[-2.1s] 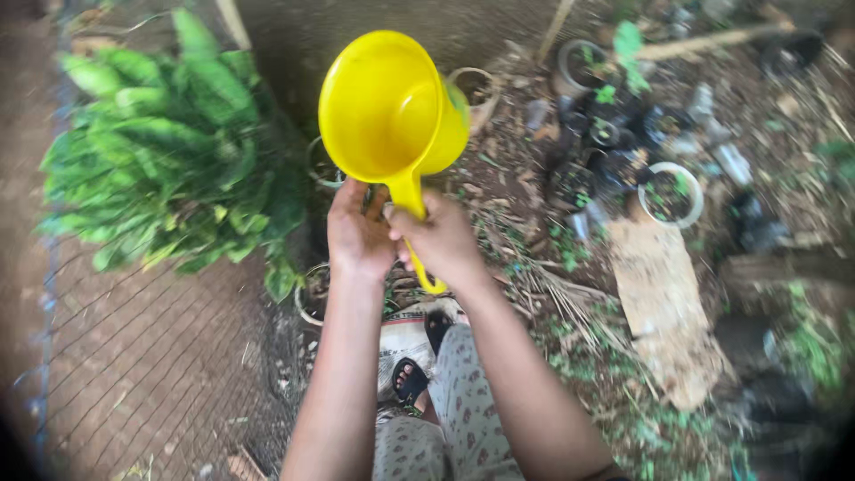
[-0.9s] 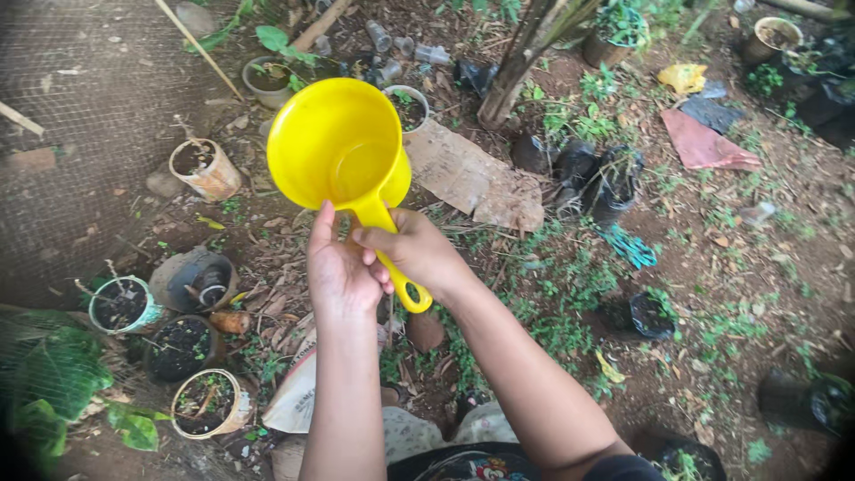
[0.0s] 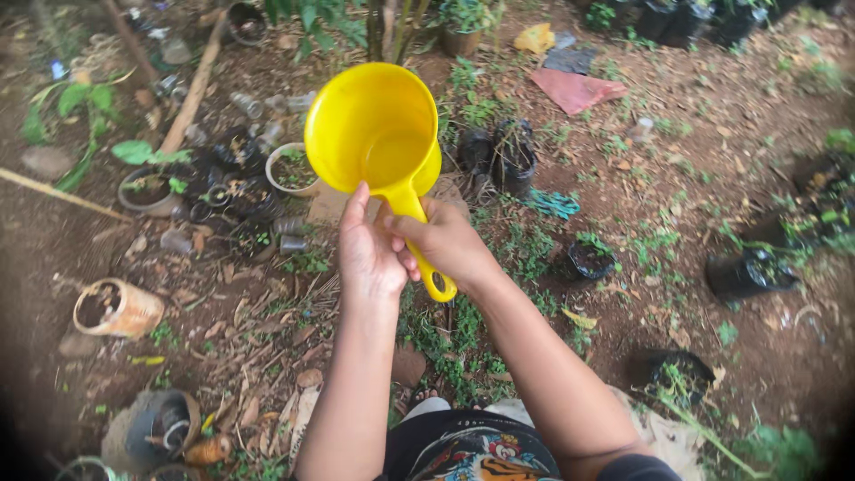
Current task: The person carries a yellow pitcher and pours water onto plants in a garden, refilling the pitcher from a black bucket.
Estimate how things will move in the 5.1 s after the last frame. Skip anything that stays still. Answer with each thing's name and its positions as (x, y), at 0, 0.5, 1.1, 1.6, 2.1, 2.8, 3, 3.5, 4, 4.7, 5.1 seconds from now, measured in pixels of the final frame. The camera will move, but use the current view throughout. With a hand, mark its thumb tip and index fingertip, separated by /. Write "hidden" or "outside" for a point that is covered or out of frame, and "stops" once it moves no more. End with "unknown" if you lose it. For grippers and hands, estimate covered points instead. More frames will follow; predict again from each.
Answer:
yellow plastic pitcher with handle: (374, 136) (541, 110) (838, 139) outside outside outside outside outside outside outside outside
left hand: (357, 185)/(401, 192) (512, 154)/(531, 169) (764, 175)/(784, 179) outside outside outside outside outside outside outside outside
right hand: (391, 223)/(390, 228) (516, 193)/(514, 199) (816, 214)/(806, 220) outside outside outside outside outside outside outside outside

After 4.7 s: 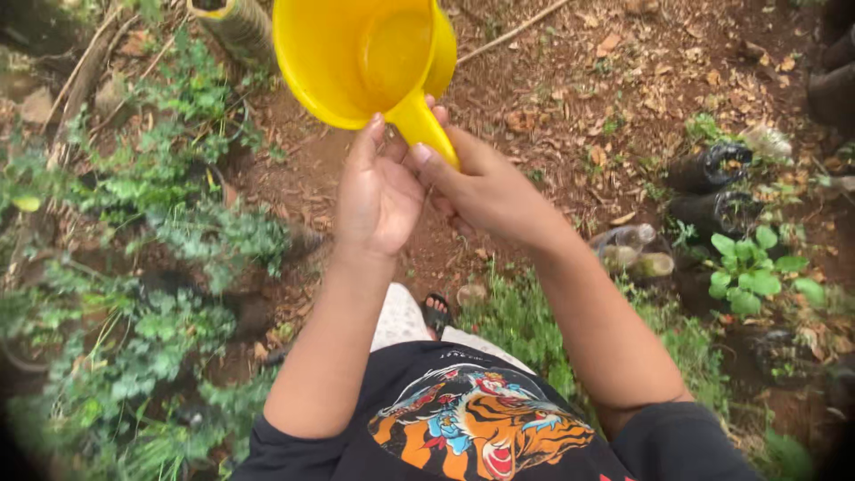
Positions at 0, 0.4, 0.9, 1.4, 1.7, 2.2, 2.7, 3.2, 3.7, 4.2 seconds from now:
yellow plastic pitcher with handle: (365, 53) outside outside outside outside outside outside outside outside outside
left hand: (374, 123)/(410, 104) outside outside outside outside outside outside outside outside outside
right hand: (419, 153)/(415, 157) outside outside outside outside outside outside outside outside outside

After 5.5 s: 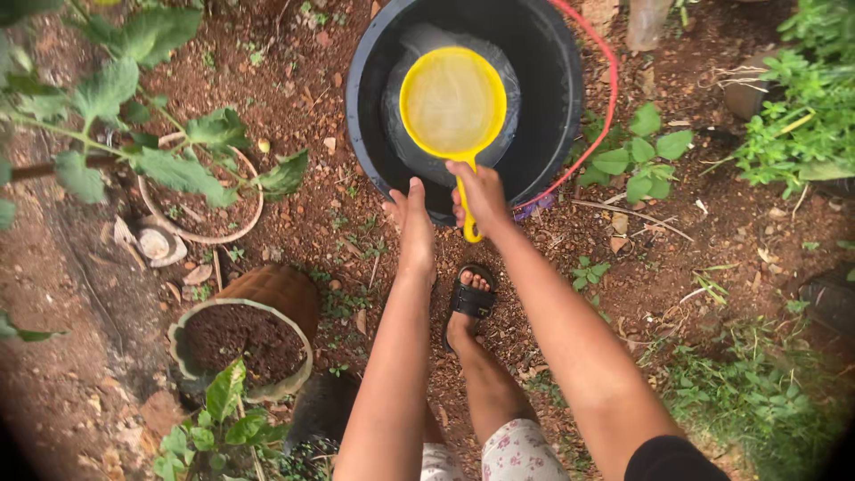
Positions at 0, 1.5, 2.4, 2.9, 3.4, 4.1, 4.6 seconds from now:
yellow plastic pitcher with handle: (453, 107) hidden outside outside outside outside outside

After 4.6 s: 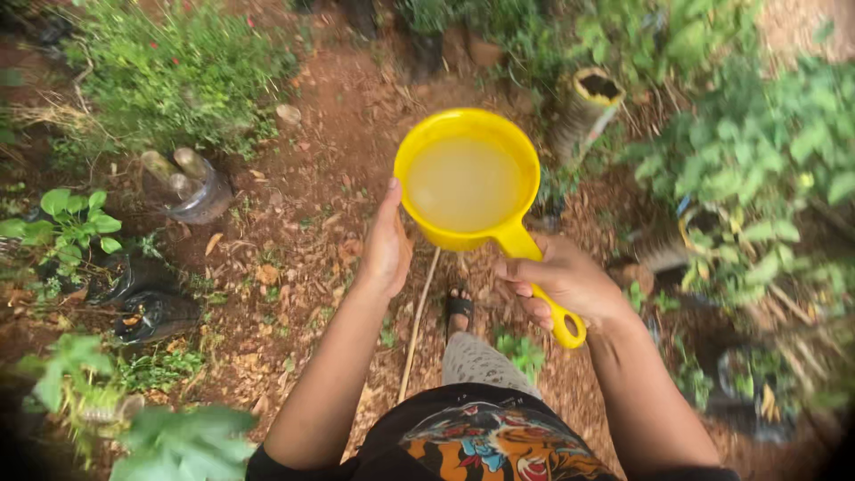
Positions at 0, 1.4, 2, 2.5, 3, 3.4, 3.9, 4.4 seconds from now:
yellow plastic pitcher with handle: (468, 179) outside outside outside outside outside outside outside
left hand: (390, 181)/(399, 169) outside outside outside outside outside outside outside
right hand: (499, 269)/(509, 269) outside outside outside outside outside outside outside

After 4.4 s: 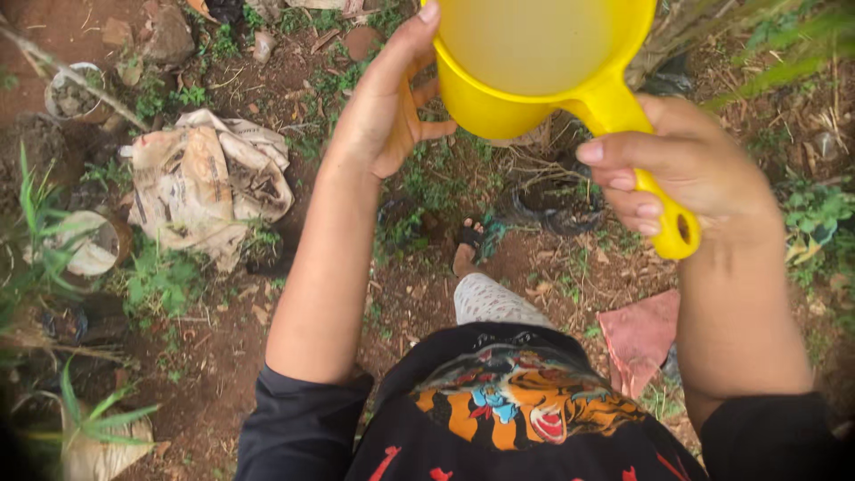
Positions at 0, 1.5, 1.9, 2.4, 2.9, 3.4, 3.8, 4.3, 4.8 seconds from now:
yellow plastic pitcher with handle: (538, 47) outside outside outside outside outside outside outside outside
left hand: (423, 23)/(442, 9) outside outside outside outside outside outside outside outside
right hand: (594, 156)/(592, 144) outside outside outside outside outside outside outside outside

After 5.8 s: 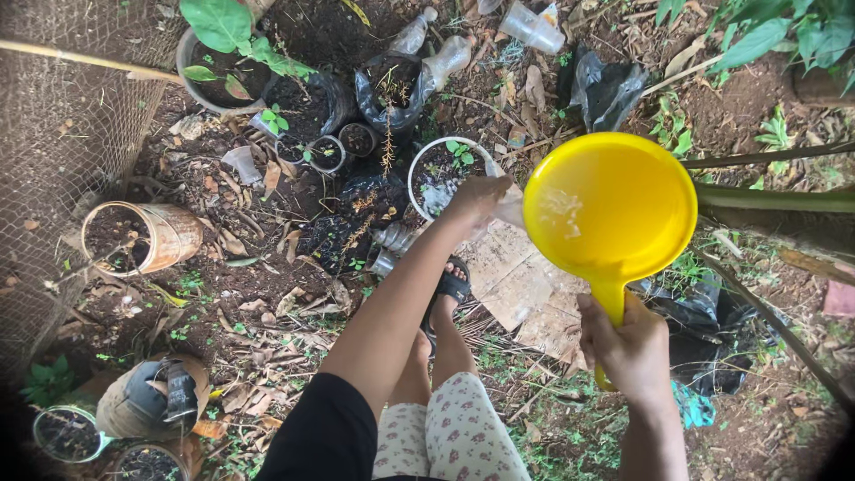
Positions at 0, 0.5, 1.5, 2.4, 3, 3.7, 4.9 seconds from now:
yellow plastic pitcher with handle: (609, 210) (590, 119) outside (288, 29) outside outside (153, 9)
left hand: (510, 178)/(501, 202) (462, 100)/(460, 107) (412, 17)/(412, 23) (291, 54)/(295, 77) (247, 15)/(258, 13) outside (233, 43)/(236, 71)
right hand: (584, 300)/(588, 321) (575, 230)/(579, 252) (505, 86)/(515, 107) (284, 146)/(300, 177) (206, 94)/(215, 122) outside/(72, 15) (187, 145)/(208, 172)

